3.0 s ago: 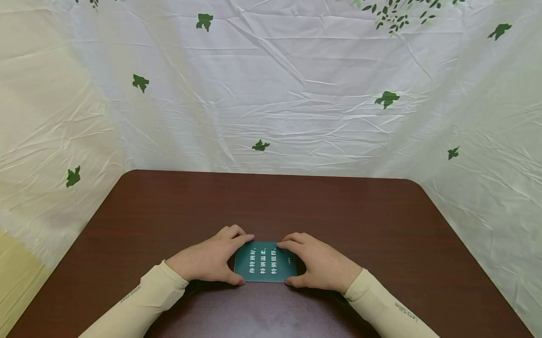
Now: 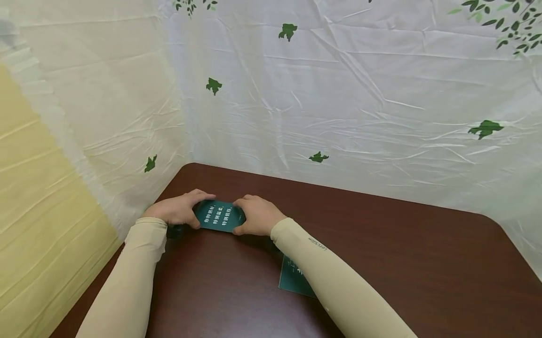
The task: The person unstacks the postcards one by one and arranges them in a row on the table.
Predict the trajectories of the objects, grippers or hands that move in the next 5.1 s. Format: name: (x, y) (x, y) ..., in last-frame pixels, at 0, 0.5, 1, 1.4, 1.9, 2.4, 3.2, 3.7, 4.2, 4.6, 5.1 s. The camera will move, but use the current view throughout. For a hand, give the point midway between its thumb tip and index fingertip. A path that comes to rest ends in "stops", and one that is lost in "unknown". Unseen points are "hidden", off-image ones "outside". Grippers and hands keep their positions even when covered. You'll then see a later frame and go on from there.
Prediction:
teal postcard with four large white characters: (295, 277) (295, 277) (295, 277) (295, 277) (317, 278) (315, 279) (312, 284) (306, 271) (281, 240) (274, 227) (269, 227)
left hand: (219, 210) (217, 211) (231, 206) (291, 233) (308, 264) (307, 269) (304, 272) (297, 258) (276, 232) (270, 219) (265, 220)
right hand: (243, 217) (241, 219) (256, 218) (305, 245) (336, 277) (337, 281) (333, 285) (325, 271) (303, 241) (294, 229) (289, 228)

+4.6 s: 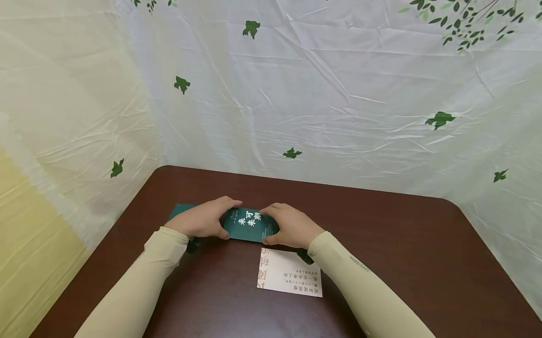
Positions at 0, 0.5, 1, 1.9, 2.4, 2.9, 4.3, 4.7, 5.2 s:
white postcard with red print: (290, 272) (290, 272) (290, 272) (290, 272) (290, 272) (294, 275) (296, 269) (302, 243) (301, 236)
left hand: (246, 218) (242, 219) (241, 220) (252, 220) (286, 258) (285, 269) (287, 259) (293, 237) (293, 229)
right hand: (270, 226) (266, 225) (266, 226) (281, 226) (307, 263) (312, 274) (317, 267) (321, 242) (321, 236)

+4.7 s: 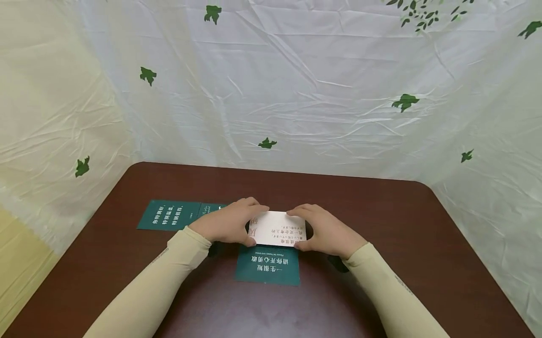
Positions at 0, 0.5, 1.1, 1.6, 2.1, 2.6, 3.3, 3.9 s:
teal postcard with two lines of white text: (268, 265) (268, 265) (268, 265) (268, 265) (268, 265) (269, 266) (271, 264) (276, 239)
left hand: (272, 226) (272, 219) (271, 220) (272, 217) (269, 237) (262, 256) (262, 258) (267, 249)
right hand: (299, 228) (299, 223) (299, 223) (296, 221) (288, 250) (289, 263) (288, 262) (290, 256)

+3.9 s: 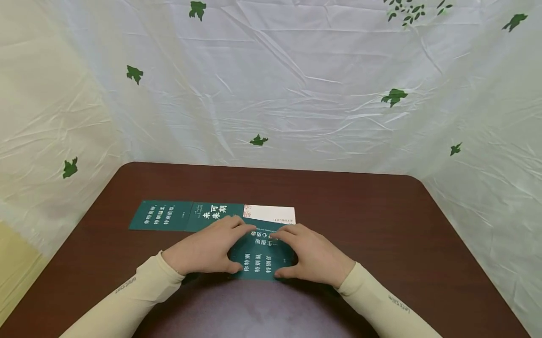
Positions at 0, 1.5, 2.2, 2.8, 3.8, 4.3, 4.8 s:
teal postcard with two lines of white text: (263, 237) (265, 238) (280, 229) (319, 221) (326, 222) stops
left hand: (259, 246) (259, 233) (275, 223) (309, 216) (318, 217) (314, 217) (303, 220)
right hand: (282, 252) (286, 240) (298, 229) (331, 220) (340, 221) (337, 221) (326, 217)

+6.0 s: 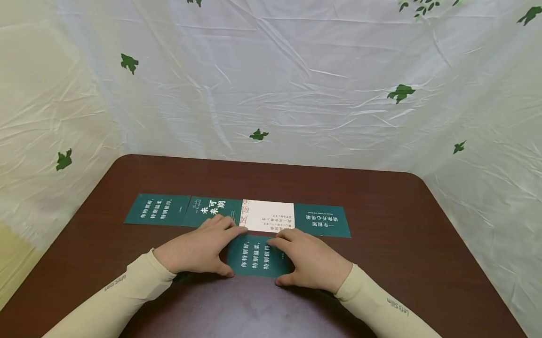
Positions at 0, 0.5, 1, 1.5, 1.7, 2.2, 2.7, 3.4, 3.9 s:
teal postcard with three lines of white text: (258, 256) (260, 257) (263, 258) (269, 253) (283, 242) (329, 221) (360, 220) (371, 225) (369, 226)
left hand: (251, 250) (252, 252) (256, 251) (262, 245) (276, 236) (326, 216) (356, 215) (370, 218) (367, 217)
right hand: (281, 260) (281, 259) (281, 259) (286, 252) (300, 242) (350, 223) (377, 219) (390, 225) (388, 226)

